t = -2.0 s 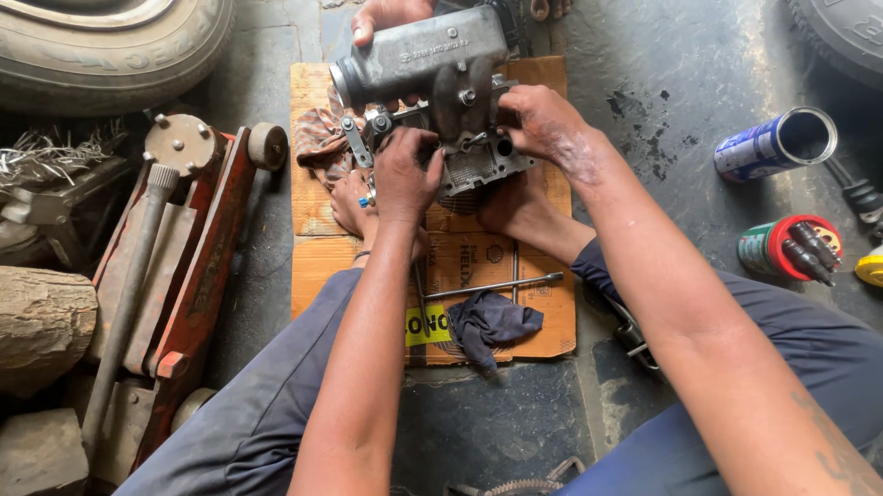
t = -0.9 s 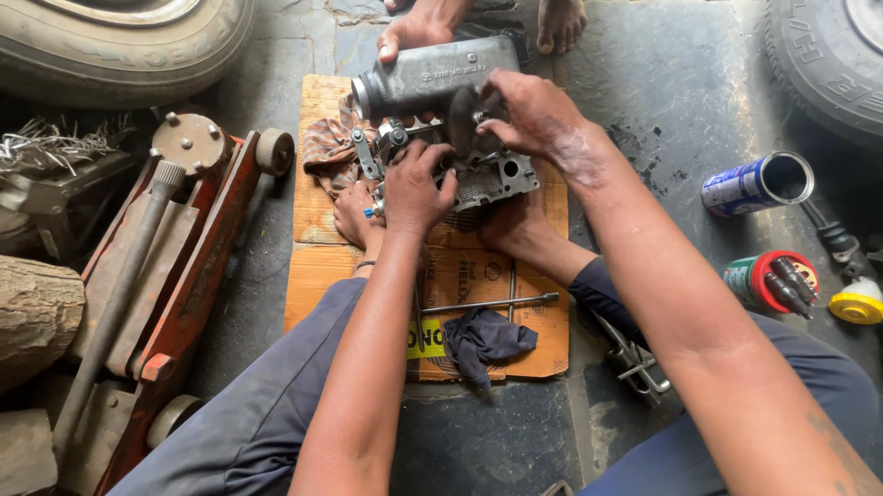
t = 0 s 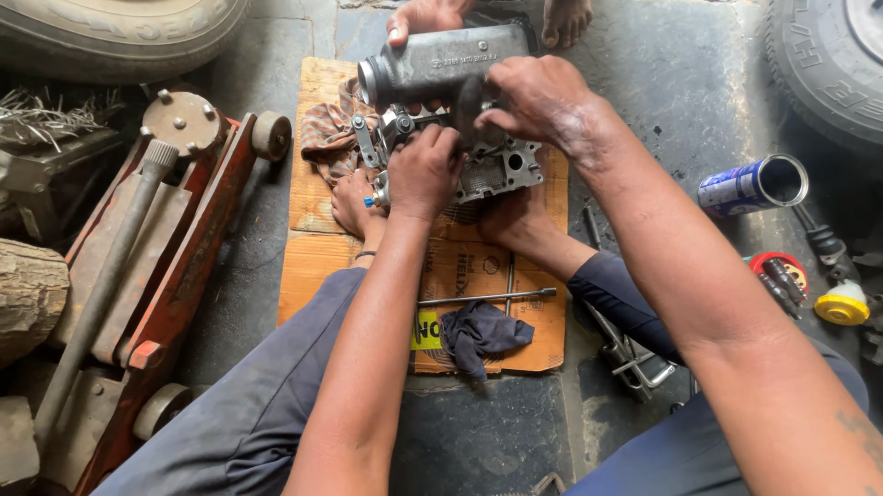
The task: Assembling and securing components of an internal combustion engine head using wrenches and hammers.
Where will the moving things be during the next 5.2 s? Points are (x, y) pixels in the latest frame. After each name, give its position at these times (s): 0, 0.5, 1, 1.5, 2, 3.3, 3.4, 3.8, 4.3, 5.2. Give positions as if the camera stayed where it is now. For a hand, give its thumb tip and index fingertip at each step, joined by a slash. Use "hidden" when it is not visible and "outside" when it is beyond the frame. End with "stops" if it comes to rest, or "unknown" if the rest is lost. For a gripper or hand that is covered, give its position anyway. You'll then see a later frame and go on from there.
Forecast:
left hand: (462, 155)/(451, 146) (467, 148)/(460, 138) (467, 146)/(459, 136) (469, 146)/(461, 134) (471, 145)/(465, 134) (450, 321)/(465, 275) (449, 316)/(458, 271) (427, 245)/(416, 227) (435, 267)/(423, 251) (431, 268)/(418, 253)
right hand: (482, 122)/(505, 87) (479, 114)/(503, 90) (496, 120)/(488, 88) (510, 96)/(492, 83) (511, 94)/(503, 86) (741, 341)/(745, 336) (703, 376)/(704, 364) (707, 390)/(704, 378) (732, 389)/(740, 373) (600, 357)/(593, 343)

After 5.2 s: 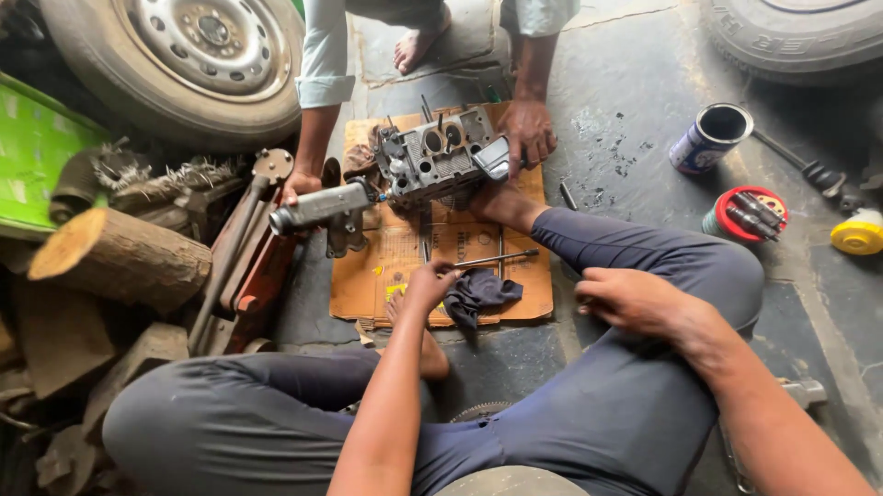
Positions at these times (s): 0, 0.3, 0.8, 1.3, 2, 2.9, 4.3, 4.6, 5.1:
tan two-hole gasket: (443, 138) (443, 138) (443, 138) (443, 138) (467, 144) (463, 141) (463, 145) stops
dark blue rag: (480, 295) (480, 295) (472, 309) (494, 313) stops
left hand: (460, 274)/(451, 266) (435, 256)/(430, 256) (405, 217)/(402, 216) (429, 172)/(417, 161) (451, 157)/(452, 130) (454, 160)/(448, 124) (458, 160)/(447, 123) (452, 142)/(452, 140) (442, 145)/(441, 146)
right hand: (590, 311)/(582, 298) (524, 298)/(509, 301) (480, 293)/(475, 287) (488, 258)/(470, 242) (554, 312)/(539, 297) (483, 162)/(482, 125) (482, 158)/(464, 125) (485, 143)/(469, 128) (487, 139)/(470, 128)

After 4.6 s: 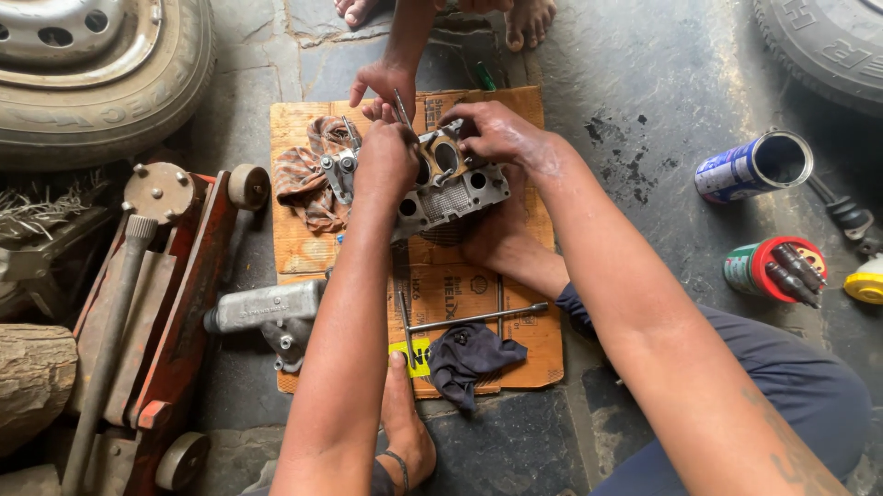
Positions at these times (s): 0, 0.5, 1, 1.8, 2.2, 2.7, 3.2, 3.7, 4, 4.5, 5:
left hand: (416, 145)/(415, 139) (400, 148)/(398, 146) (401, 162)/(394, 151) (415, 170)/(402, 148) (414, 169)/(404, 142) (411, 169)/(398, 140) (405, 167)/(396, 141) (409, 174)/(404, 135) (416, 175)/(401, 145) (410, 172)/(399, 149) (417, 157)/(405, 147)
right hand: (463, 147)/(439, 121) (466, 143)/(441, 123) (460, 161)/(443, 117) (468, 171)/(434, 110) (467, 170)/(432, 114) (467, 164)/(438, 106) (423, 190)/(425, 158) (419, 222)/(417, 192) (414, 216)/(415, 182) (408, 211)/(410, 172) (464, 188)/(471, 141)

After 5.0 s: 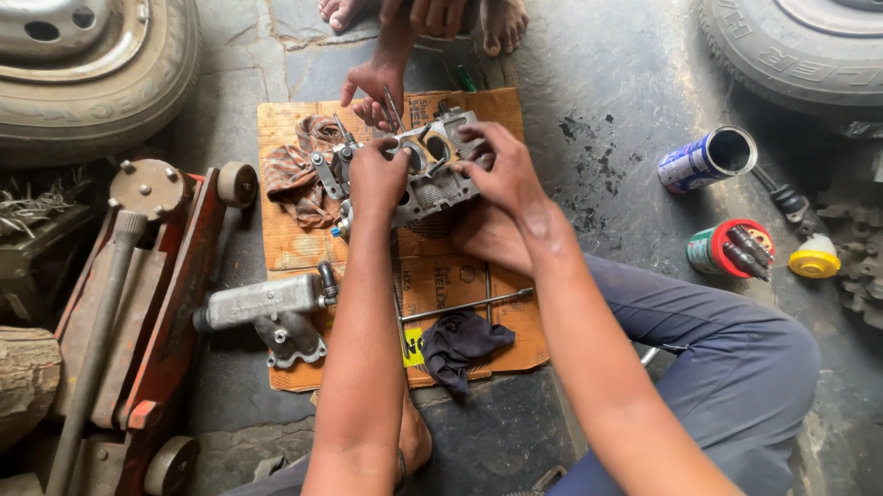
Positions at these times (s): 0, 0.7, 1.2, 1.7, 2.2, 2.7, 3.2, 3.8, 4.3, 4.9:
tan two-hole gasket: (426, 152) (424, 156) (427, 151) (428, 149) (422, 142) (429, 139) (431, 137) (479, 149) (604, 283) (689, 374)
left hand: (404, 151)/(392, 143) (402, 143)/(405, 129) (405, 139)/(414, 124) (414, 141)/(412, 127) (404, 162)/(402, 148) (403, 155)/(402, 141) (411, 130)/(412, 123) (406, 92)/(421, 96) (267, 209)/(284, 201) (416, 343)/(393, 315)
right hand: (451, 176)/(456, 133) (454, 174)/(444, 122) (460, 155)/(459, 115) (450, 135)/(447, 101) (434, 127)/(415, 120) (434, 122)/(414, 98) (434, 123)/(419, 93) (490, 133)/(480, 96) unknown

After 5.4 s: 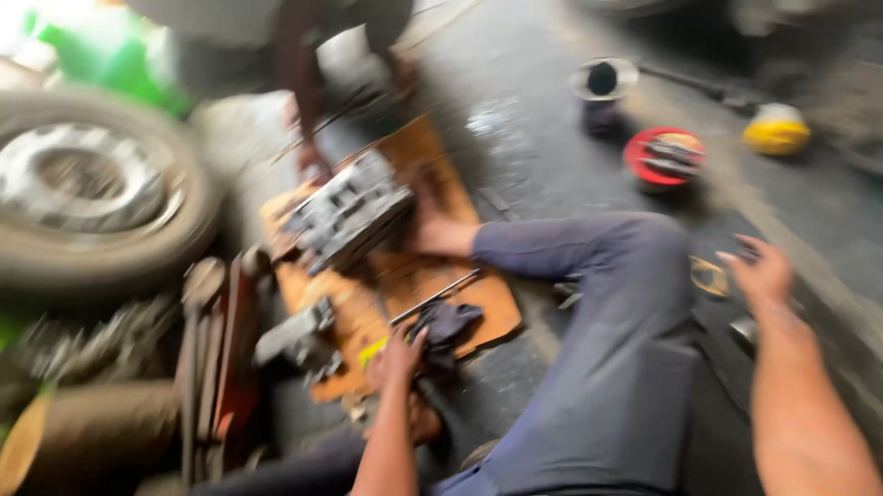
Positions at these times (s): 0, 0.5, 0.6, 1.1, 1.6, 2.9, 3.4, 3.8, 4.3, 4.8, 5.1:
dark blue rag: (447, 331) (451, 321) (451, 320) (440, 323) (439, 336) (432, 326) (427, 343) stops
steel T-handle socket wrench: (436, 296) (436, 296) (436, 296) (436, 296) (436, 296) (436, 296) (436, 296) (421, 283) (390, 292) stops
left hand: (427, 331)/(411, 326) (436, 326)/(417, 305) (440, 327)/(425, 303) (440, 321)/(421, 305) (439, 318)/(427, 309) (439, 313)/(445, 304) (461, 347)/(450, 349) (413, 295)/(414, 302) (430, 299)/(427, 301) stops
right hand: (720, 258)/(740, 238) (646, 246)/(649, 225) (569, 266)/(551, 240) (467, 300)/(443, 295) (445, 312)/(435, 301) (454, 283)/(455, 282) (449, 294)/(450, 289) (451, 277)/(445, 278) (499, 237)/(489, 232) (498, 218)/(494, 219) (496, 219)/(492, 219)

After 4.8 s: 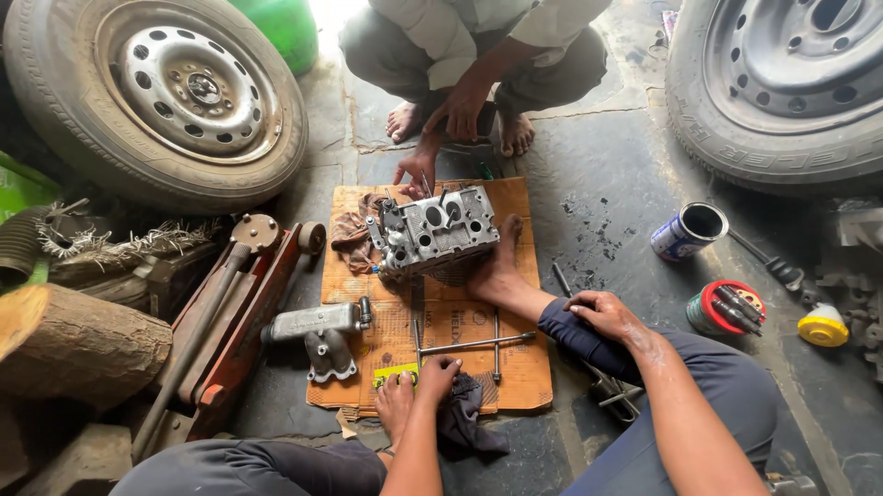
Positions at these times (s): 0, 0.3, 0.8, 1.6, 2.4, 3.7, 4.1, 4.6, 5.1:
left hand: (460, 360)/(456, 365) (460, 359)/(456, 364) (457, 358)/(454, 363) (625, 335)/(638, 276) (451, 296)/(399, 288) (540, 308)/(524, 283) (536, 267)/(506, 220) (546, 314)/(537, 291) (490, 341)/(476, 347)
right hand: (573, 310)/(567, 309) (572, 310)/(566, 309) (569, 309)/(563, 308) (585, 312)/(579, 296) (514, 329)/(515, 309) (522, 337)/(521, 327) (519, 331)/(518, 321) (669, 310)/(669, 291) (737, 328)/(741, 334)

